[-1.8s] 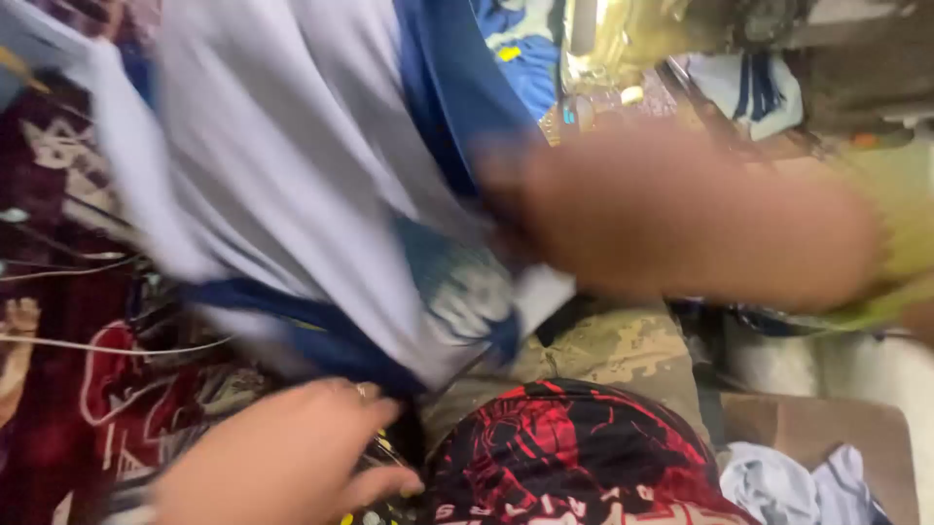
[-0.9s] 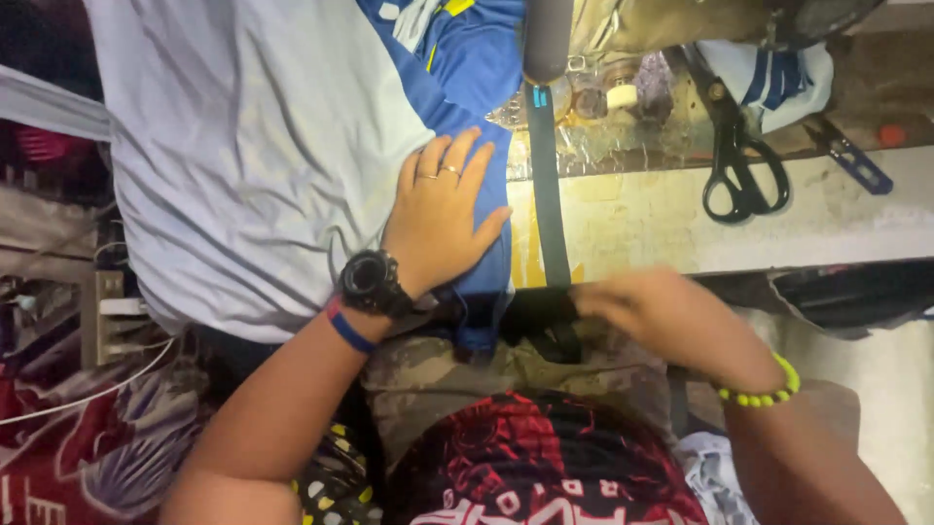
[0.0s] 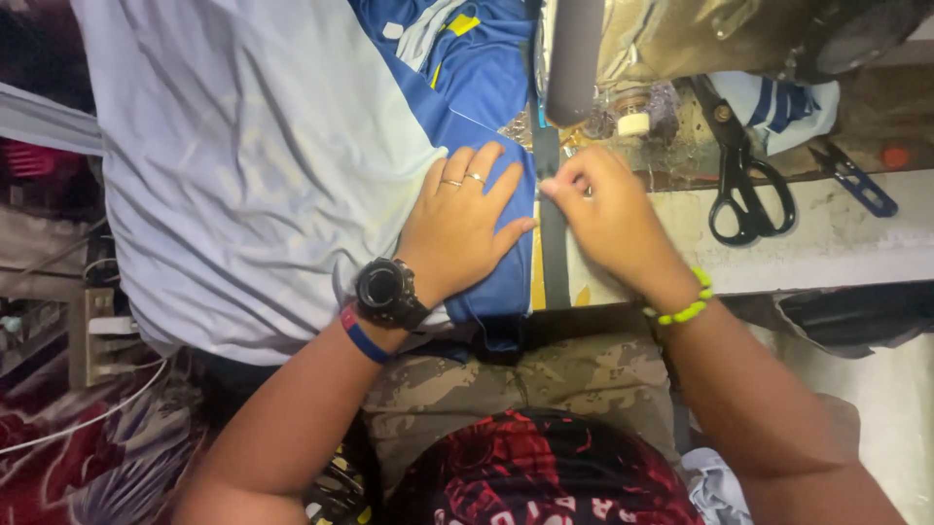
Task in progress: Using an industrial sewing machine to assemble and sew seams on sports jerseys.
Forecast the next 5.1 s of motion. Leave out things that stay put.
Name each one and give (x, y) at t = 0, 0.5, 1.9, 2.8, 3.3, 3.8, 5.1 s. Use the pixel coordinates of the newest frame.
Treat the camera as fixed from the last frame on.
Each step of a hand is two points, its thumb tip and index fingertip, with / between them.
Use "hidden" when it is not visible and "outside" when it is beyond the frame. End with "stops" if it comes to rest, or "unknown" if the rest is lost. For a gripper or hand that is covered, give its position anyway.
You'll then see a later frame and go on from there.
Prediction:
light blue and navy sports jersey: (306, 168) (327, 150) (315, 152) (343, 224) (329, 201) (330, 198) (329, 166)
dark grey binding tape strip: (552, 219) (575, 253) (569, 233) (559, 204) (579, 232) (580, 241) (563, 198)
left hand: (535, 219)/(516, 167) (553, 172)/(528, 113) (539, 192)/(547, 157) (579, 407)/(555, 410) (562, 308)/(545, 308) (587, 315)/(583, 251) (573, 328)/(563, 307)
right hand: (540, 183)/(559, 186) (569, 193)/(566, 207) (885, 193)/(905, 139) (588, 358)/(548, 330) (605, 339)/(602, 343) (594, 352)/(598, 349) (594, 269)/(562, 263)

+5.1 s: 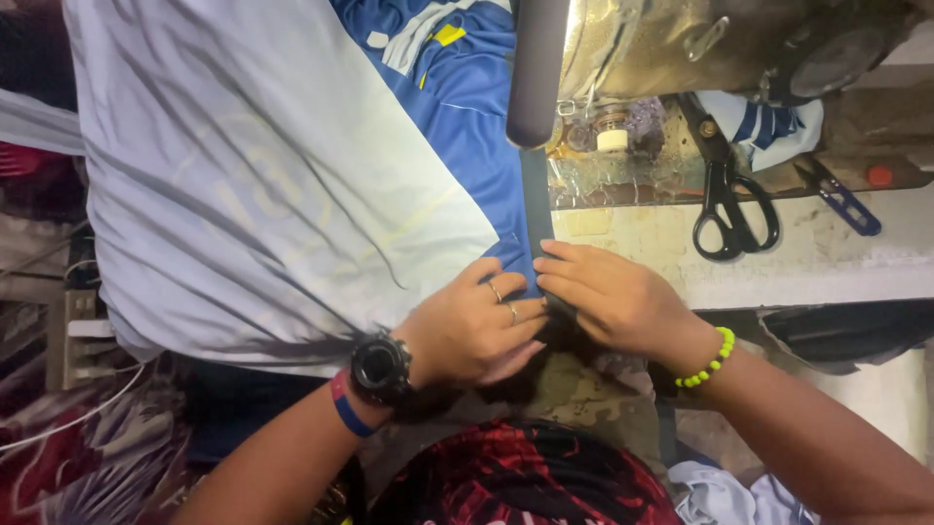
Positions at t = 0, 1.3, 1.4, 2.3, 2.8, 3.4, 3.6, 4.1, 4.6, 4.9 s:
light blue and navy sports jersey: (299, 175) (307, 181) (310, 181) (306, 165) (326, 149) (287, 151) (298, 171) (295, 254) (304, 214) (306, 205)
dark grey binding tape strip: (537, 211) (541, 219) (540, 217) (536, 216) (544, 287) (529, 238) (525, 222) (563, 253) (549, 249) (538, 255)
left hand: (545, 343)/(537, 321) (540, 235)/(524, 195) (541, 236)/(526, 199) (522, 239)/(528, 202) (512, 166)/(512, 139) (473, 165)/(431, 86) (429, 228)/(381, 150) (485, 374)/(476, 330) (445, 365)/(459, 326) (561, 392)/(539, 420)
right hand: (567, 284)/(535, 276) (569, 308)/(544, 289) (566, 310)/(544, 288) (545, 303)/(538, 282) (545, 223)/(533, 210) (539, 209)/(520, 187) (538, 192)/(516, 183) (569, 344)/(534, 339) (535, 346)/(523, 342) (558, 447)/(519, 450)

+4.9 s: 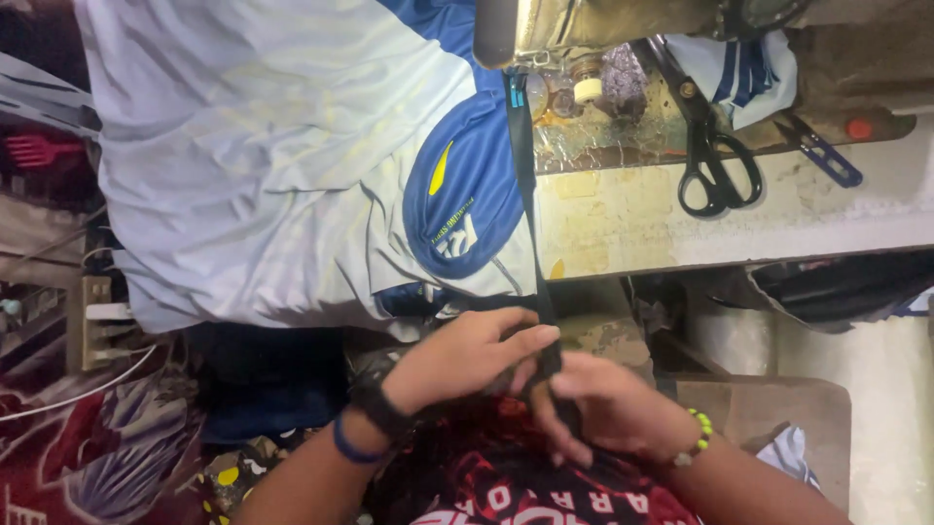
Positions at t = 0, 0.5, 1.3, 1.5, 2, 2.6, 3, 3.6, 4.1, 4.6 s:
light blue and navy sports jersey: (314, 160) (314, 160) (307, 147) (305, 148) (304, 154) (307, 153) (299, 139) (313, 130) (308, 144) (302, 147)
dark grey binding tape strip: (528, 204) (536, 219) (609, 169) (519, 148) (521, 150) (525, 164) (523, 172) (581, 192) (607, 189) (523, 174)
left hand: (553, 330)/(534, 362) (576, 363)/(558, 367) (543, 242)/(537, 199) (541, 260)/(532, 232) (522, 170)/(517, 154) (512, 177)/(519, 141) (508, 175)/(514, 144) (545, 222)/(540, 163) (538, 254)/(535, 204) (533, 253)/(515, 236)
right hand: (552, 381)/(516, 390) (533, 216)/(519, 197) (591, 122)/(584, 110) (538, 205)/(515, 197) (535, 222)/(518, 207) (534, 222)/(518, 207) (530, 219)/(520, 204) (569, 165)/(562, 149) (588, 153)/(581, 147) (539, 232)/(517, 212)

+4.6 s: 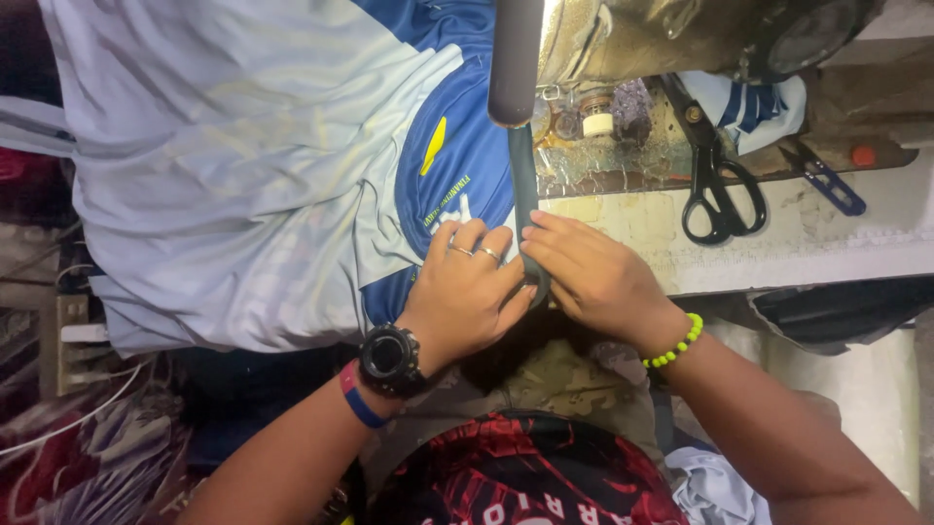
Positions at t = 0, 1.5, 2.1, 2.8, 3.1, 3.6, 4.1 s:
light blue and navy sports jersey: (292, 175) (295, 156) (286, 158) stops
dark grey binding tape strip: (525, 204) (524, 237) (582, 206) (543, 233) (526, 234) stops
left hand: (535, 285)/(515, 265) (505, 167)/(511, 130) (525, 209)/(530, 167) (518, 221)/(518, 203) (515, 215)/(522, 186) (515, 217)/(518, 193) (522, 219)/(516, 191)
right hand: (541, 264)/(519, 243) (519, 196)/(524, 191) (562, 154)/(558, 143) (531, 203)/(522, 191) (530, 228)/(514, 206) (525, 238)/(521, 206) (536, 229)/(522, 203)

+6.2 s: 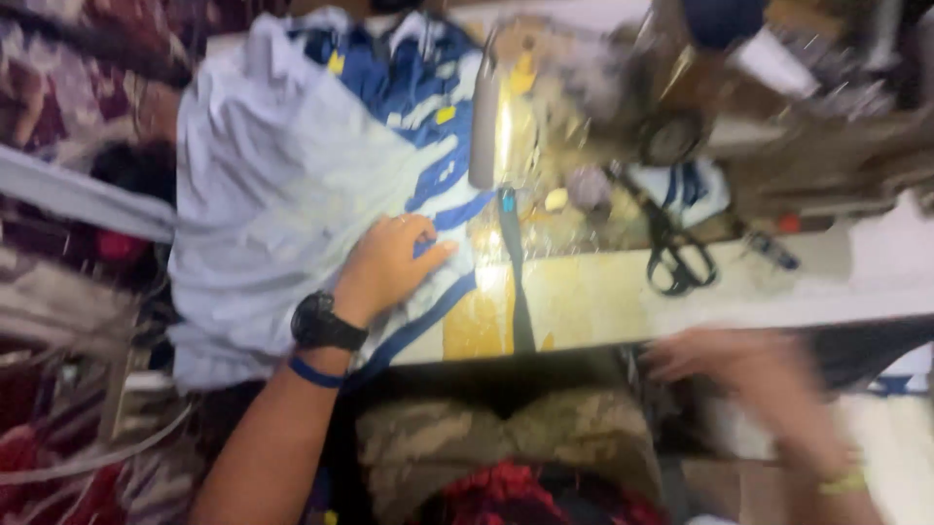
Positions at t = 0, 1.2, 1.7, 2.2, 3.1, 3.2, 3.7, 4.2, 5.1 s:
light blue and navy sports jersey: (321, 197) hidden (409, 196) (332, 226) (327, 230) (327, 228) (334, 228) stops
dark grey binding tape strip: (515, 270) (515, 270) (515, 270) (520, 279) (535, 286) (542, 296) (539, 328) (519, 303) (518, 297)

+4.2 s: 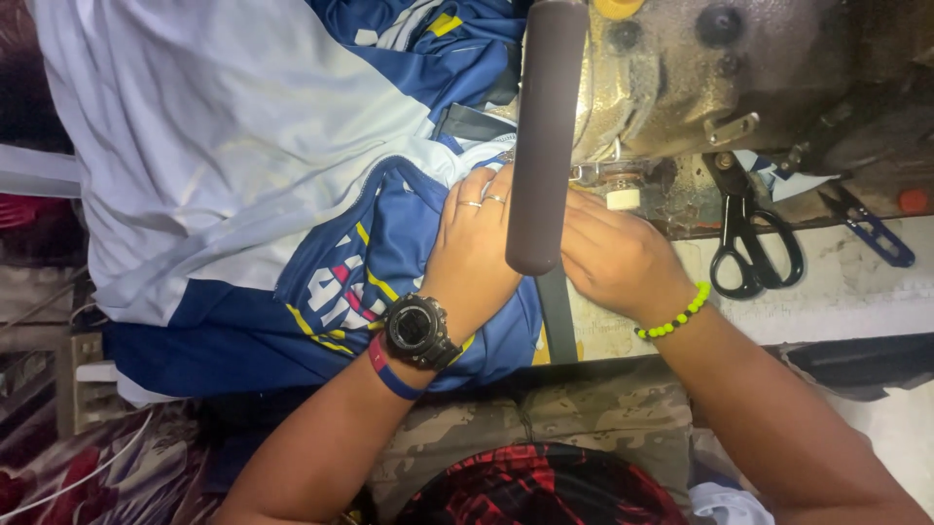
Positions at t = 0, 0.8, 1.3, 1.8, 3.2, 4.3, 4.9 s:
light blue and navy sports jersey: (299, 197) (301, 192) (292, 207) (287, 201) (323, 242) (297, 269) (297, 245)
dark grey binding tape strip: (558, 314) (550, 291) (548, 293) (547, 284) (563, 281) (549, 251) (538, 255)
left hand: (526, 217)/(527, 184) (517, 219)/(525, 206) (511, 221)/(524, 199) (520, 226)/(526, 182) (532, 334)/(524, 268) (596, 390)/(575, 378) (535, 357)/(544, 315)
right hand: (549, 225)/(528, 217) (560, 235)/(525, 213) (556, 236)/(542, 213) (895, 226)/(922, 211) (573, 428)/(585, 422) (588, 318)/(558, 310) (567, 337)/(533, 318)

